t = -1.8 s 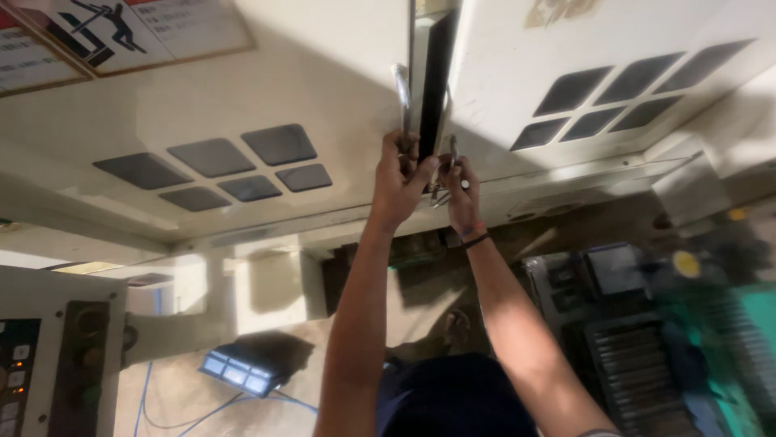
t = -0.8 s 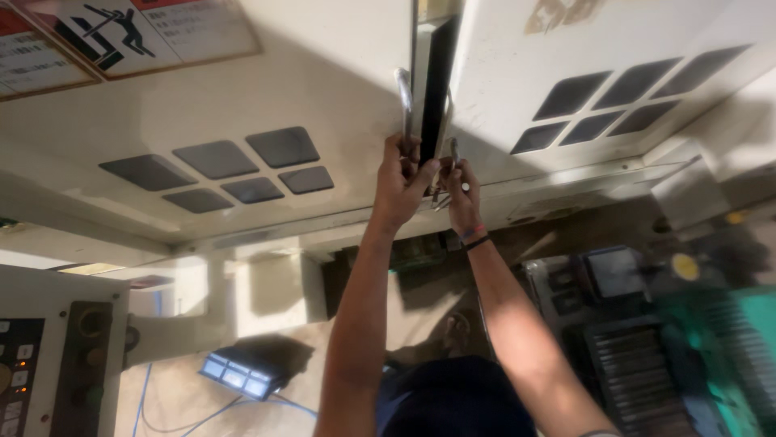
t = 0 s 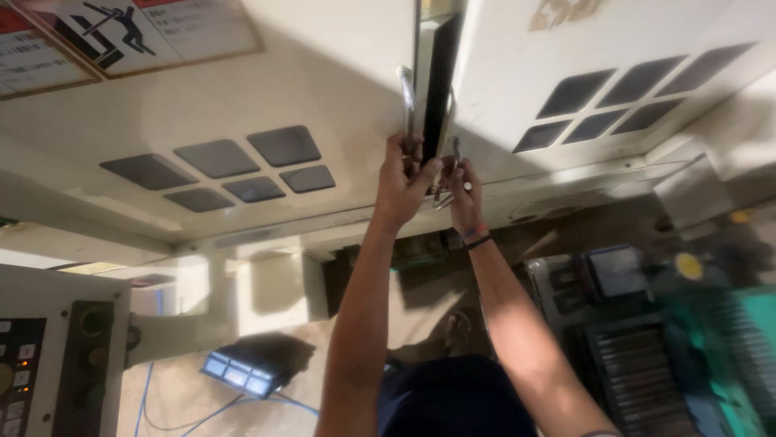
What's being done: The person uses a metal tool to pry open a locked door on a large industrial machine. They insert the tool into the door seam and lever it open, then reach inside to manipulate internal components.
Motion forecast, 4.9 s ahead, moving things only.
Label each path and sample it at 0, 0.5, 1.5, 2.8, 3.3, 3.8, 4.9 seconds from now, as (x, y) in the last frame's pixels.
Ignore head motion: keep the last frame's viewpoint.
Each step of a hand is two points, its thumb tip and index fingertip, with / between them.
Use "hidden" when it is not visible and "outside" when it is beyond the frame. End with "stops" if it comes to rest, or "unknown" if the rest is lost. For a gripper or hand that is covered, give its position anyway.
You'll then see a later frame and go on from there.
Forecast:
cream sliding door with torn sticker residue: (600, 53) (602, 54) (601, 54) (593, 62) (579, 66) (570, 68) (571, 65)
small metal tool: (456, 168) (456, 168) (455, 169) (449, 171) (439, 171) (432, 171) (430, 166)
right hand: (459, 169)/(445, 170) (458, 168)/(445, 168) (457, 171)/(441, 169) (438, 187)/(433, 168) (429, 190)/(426, 168) (420, 197)/(418, 171) (420, 184)/(412, 167)

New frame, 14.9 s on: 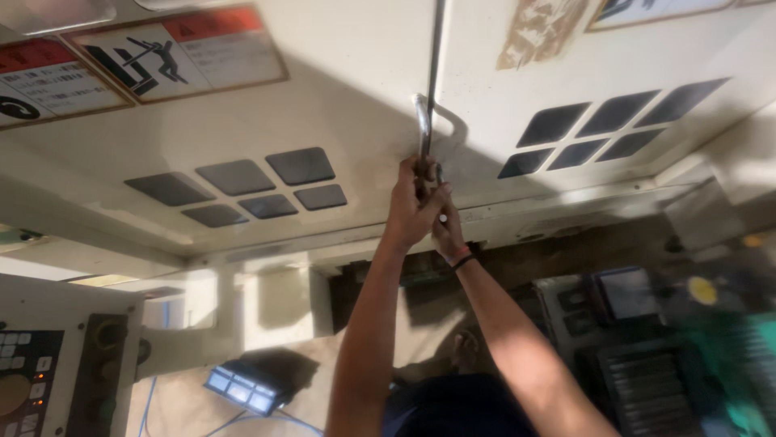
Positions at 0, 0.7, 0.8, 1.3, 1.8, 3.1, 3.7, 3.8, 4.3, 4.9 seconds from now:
cream sliding door with red warning labels: (273, 129) (273, 129) (273, 130) (272, 130) (273, 129) (232, 133) (185, 142) (181, 144) stops
left hand: (446, 187)/(429, 161) (446, 188)/(429, 161) (446, 188)/(429, 161) (446, 188)/(427, 160) (445, 187)/(428, 161) (410, 181)/(393, 176) (370, 181)/(353, 185) (367, 180)/(349, 186) (364, 180)/(345, 186) (364, 171)/(348, 188)

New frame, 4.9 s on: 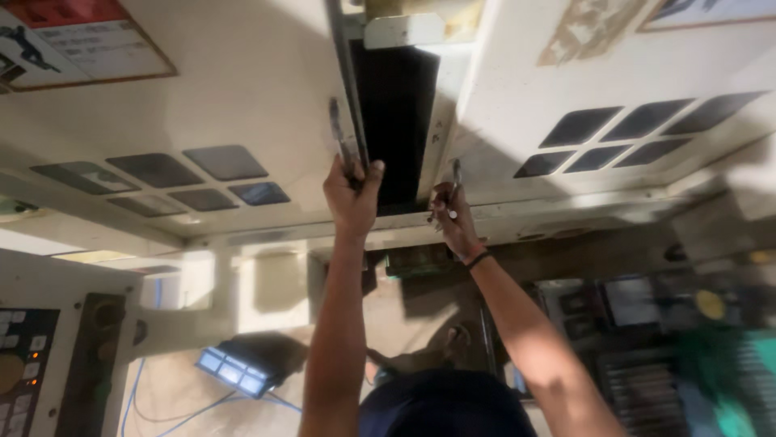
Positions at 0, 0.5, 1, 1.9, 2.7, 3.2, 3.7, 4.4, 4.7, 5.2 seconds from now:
cream sliding door with red warning labels: (186, 125) (239, 119) (275, 114) (281, 111) stops
left hand: (379, 162)/(360, 178) (420, 163)/(399, 173) (456, 172)/(438, 167) stops
right hand: (440, 201)/(435, 191) (437, 200)/(435, 188) (435, 202)/(446, 170) (440, 202)/(443, 178) (440, 202)/(444, 177) (440, 202)/(443, 179) stops

